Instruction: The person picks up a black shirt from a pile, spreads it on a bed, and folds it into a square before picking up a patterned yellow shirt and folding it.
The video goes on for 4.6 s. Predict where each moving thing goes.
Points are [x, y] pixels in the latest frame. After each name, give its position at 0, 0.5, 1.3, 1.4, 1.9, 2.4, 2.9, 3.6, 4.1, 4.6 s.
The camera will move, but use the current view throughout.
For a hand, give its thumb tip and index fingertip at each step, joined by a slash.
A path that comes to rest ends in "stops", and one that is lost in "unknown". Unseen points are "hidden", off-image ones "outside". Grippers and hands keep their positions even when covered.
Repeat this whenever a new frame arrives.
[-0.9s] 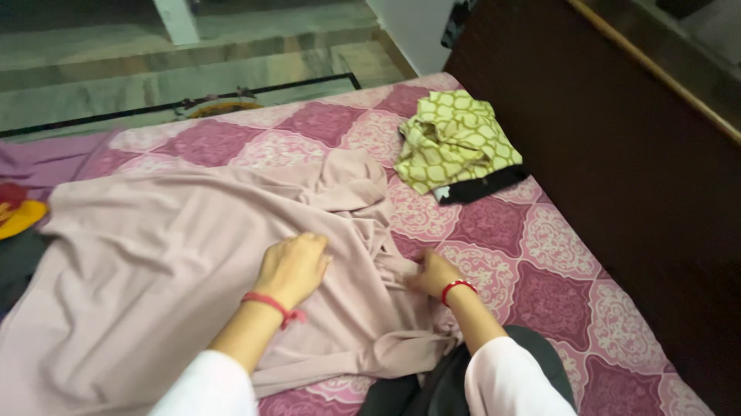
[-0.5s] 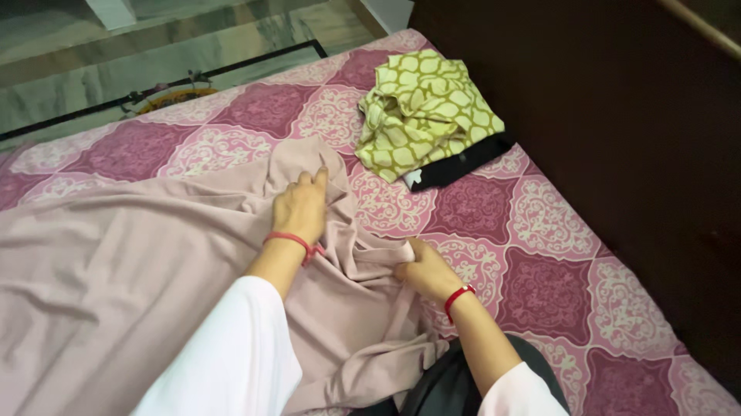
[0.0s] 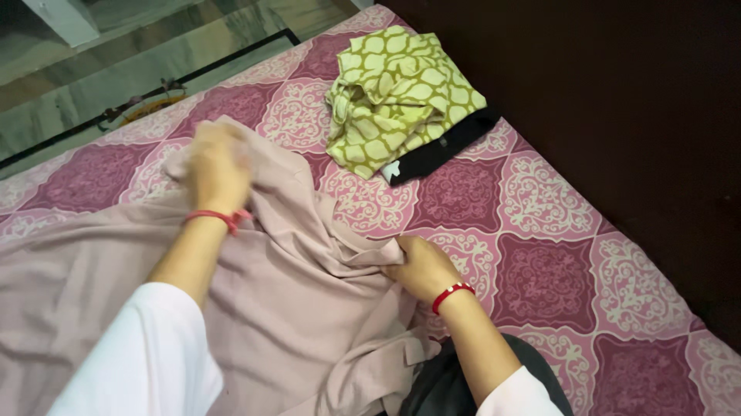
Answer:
pale pink t-shirt: [220, 306] [242, 296] [241, 294] [242, 295] [246, 292] [228, 280] [196, 298] [171, 332] [159, 350] [165, 347]
left hand: [242, 148]/[238, 134] [292, 177]/[297, 165] [322, 218]/[310, 210] [314, 231]/[310, 218] [312, 142]/[318, 130] [357, 156]/[361, 125] [393, 412]/[419, 344] [419, 371]/[413, 362] outside outside
right hand: [386, 270]/[390, 251] [401, 257]/[392, 239] [423, 267]/[421, 239] [417, 266]/[419, 242] [390, 249]/[399, 244] [423, 252]/[430, 239] [420, 269]/[429, 223] [433, 252]/[430, 226] [372, 277]/[365, 248] outside

